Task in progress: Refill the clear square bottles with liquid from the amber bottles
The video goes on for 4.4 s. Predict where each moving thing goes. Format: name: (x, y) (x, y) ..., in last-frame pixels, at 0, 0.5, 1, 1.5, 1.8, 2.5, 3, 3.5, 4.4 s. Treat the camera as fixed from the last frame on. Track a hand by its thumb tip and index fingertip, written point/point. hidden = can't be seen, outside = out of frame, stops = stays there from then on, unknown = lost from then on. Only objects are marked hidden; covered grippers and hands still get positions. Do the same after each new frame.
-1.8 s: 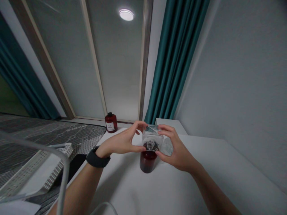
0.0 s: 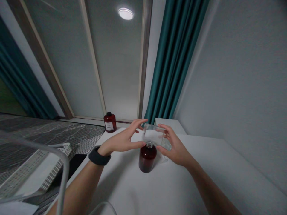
clear square bottle: (152, 135) (152, 134) (151, 133) (147, 135) (142, 132) (128, 144) (129, 144) (128, 143) (128, 149)
clear pump top with tube: (162, 157) (162, 157) (162, 157) (162, 157) (162, 157) (162, 157) (161, 154) (173, 158) hidden
left hand: (145, 144)/(148, 121) (145, 140)/(148, 124) (141, 141)/(149, 124) (143, 141)/(147, 127) (137, 139)/(140, 125) (124, 150)/(125, 137) (126, 150)/(126, 136) (125, 150)/(123, 135) (125, 155)/(125, 141)
right hand: (157, 146)/(158, 126) (156, 143)/(158, 125) (156, 132)/(158, 125) (154, 135)/(155, 127) (158, 134)/(157, 130) (165, 153)/(162, 152) (162, 154)/(161, 153) (169, 150)/(168, 148) (158, 165)/(161, 159)

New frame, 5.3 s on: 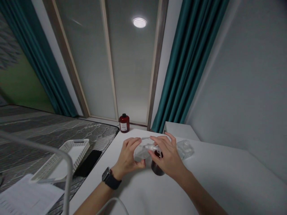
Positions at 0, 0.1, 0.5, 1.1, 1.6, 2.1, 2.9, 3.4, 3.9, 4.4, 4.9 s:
clear pump top with tube: (154, 149) (153, 148) (152, 150) (151, 150) (150, 150) (150, 151) (148, 153) (145, 148) (147, 150) (149, 152) (150, 152)
right hand: (151, 148)/(149, 138) (151, 150)/(149, 138) (151, 151)/(149, 138) (152, 153)/(151, 136) (152, 154)/(151, 136) (152, 154)/(149, 139) (153, 156)/(149, 141) (153, 154)/(152, 137) (154, 155)/(148, 140) (154, 154)/(148, 141) (156, 155)/(145, 143)

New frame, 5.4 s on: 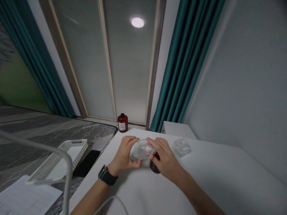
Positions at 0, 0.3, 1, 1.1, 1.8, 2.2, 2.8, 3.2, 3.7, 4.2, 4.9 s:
clear square bottle: (140, 150) (141, 150) (140, 146) (141, 146) (141, 146) (140, 147) (138, 145) stops
amber bottle: (155, 163) (155, 163) (155, 163) (155, 163) (155, 163) (155, 163) (155, 163) (167, 163) (160, 163) (155, 161) (152, 159)
clear pump top with tube: (151, 150) (150, 150) (144, 144) (144, 144) (139, 143) (138, 139) (138, 136) stops
left hand: (140, 157)/(140, 140) (140, 157)/(141, 140) (137, 152)/(136, 137) (137, 152)/(136, 138) (135, 151)/(136, 138) (133, 149)/(135, 138) (131, 145)/(132, 134) (151, 161)/(154, 147) (152, 162)/(151, 146) stops
right hand: (151, 152)/(145, 139) (152, 153)/(144, 142) (146, 152)/(146, 137) (143, 152)/(144, 139) (148, 152)/(143, 138) (159, 148)/(154, 138) (174, 154)/(169, 152) (169, 156)/(166, 147) (164, 163)/(160, 157) (163, 148)/(157, 140) (161, 143)/(157, 138)

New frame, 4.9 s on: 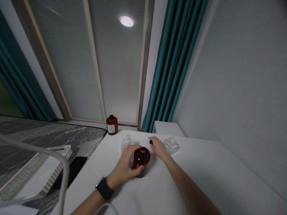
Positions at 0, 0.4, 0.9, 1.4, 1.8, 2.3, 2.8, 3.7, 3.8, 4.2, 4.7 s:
amber bottle: (141, 161) (142, 163) (146, 164) (155, 164) (157, 167) stops
small black cap: (151, 142) (153, 147) (160, 150) (160, 150) (154, 152) stops
left hand: (142, 165)/(142, 148) (141, 164)/(142, 148) (144, 166)/(145, 149) (153, 168)/(151, 149) (147, 168)/(151, 155) (148, 166)/(152, 154) (148, 166)/(153, 155) (148, 166)/(153, 155) (148, 166)/(153, 155) (148, 167)/(153, 156) (148, 163)/(152, 156)
right hand: (152, 143)/(148, 138) (154, 151)/(148, 145) (160, 151)/(159, 149) (161, 153)/(160, 150) (157, 154)/(154, 152) (156, 155)/(155, 152) (157, 157)/(156, 150) (157, 157)/(156, 149) (157, 156)/(156, 149) (158, 154)/(156, 147) (154, 161)/(156, 144)

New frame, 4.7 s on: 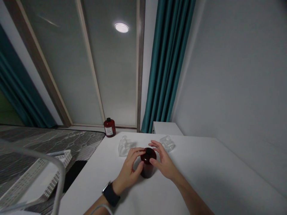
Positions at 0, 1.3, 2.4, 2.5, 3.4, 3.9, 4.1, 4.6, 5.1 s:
amber bottle: (148, 163) (147, 163) (147, 162) (147, 162) (148, 160) (148, 153) stops
small black cap: (148, 151) (148, 150) (148, 149) (147, 149) (149, 149) (150, 142) stops
left hand: (142, 161)/(147, 154) (151, 151)/(148, 151) (150, 152)/(146, 151) (150, 151)/(146, 151) (142, 152)/(145, 149) (140, 156)/(145, 150) stops
right hand: (149, 159)/(150, 142) (147, 168)/(151, 139) (146, 165)/(154, 138) (146, 166)/(154, 138) (151, 160)/(153, 141) (156, 150)/(154, 143) (156, 150)/(153, 143) (154, 151)/(154, 145) (151, 153)/(152, 143)

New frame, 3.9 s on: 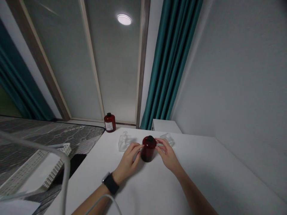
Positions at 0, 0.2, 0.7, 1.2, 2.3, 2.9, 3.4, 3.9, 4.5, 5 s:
clear square bottle: (126, 143) (126, 143) (126, 143) (126, 143) (126, 143) (126, 143) (126, 143) (126, 143) (142, 141) (144, 140)
amber bottle: (148, 149) (149, 149) (148, 149) (148, 148) (147, 147) (143, 132) (143, 129) stops
clear pump top with tube: (125, 134) (125, 134) (125, 134) (125, 134) (125, 134) (125, 134) (125, 134) (125, 134) (142, 134) (143, 134)
small black cap: (150, 138) (151, 138) (150, 138) (150, 138) (148, 136) (145, 123) (145, 120) stops
left hand: (140, 152)/(146, 146) (140, 153)/(146, 146) (140, 153)/(145, 144) (140, 154)/(146, 144) (140, 153)/(144, 147) (141, 157)/(146, 155) (138, 154)/(142, 155) (117, 138)/(118, 137) (128, 142)/(130, 142) (131, 144)/(133, 146)
right hand: (156, 146)/(154, 139) (156, 146)/(154, 139) (154, 148)/(154, 141) (151, 149)/(153, 140) (149, 146)/(149, 131) (140, 129)/(143, 122) (139, 124)/(144, 119) (133, 140)/(132, 133) (144, 143)/(144, 135) (151, 142)/(152, 134)

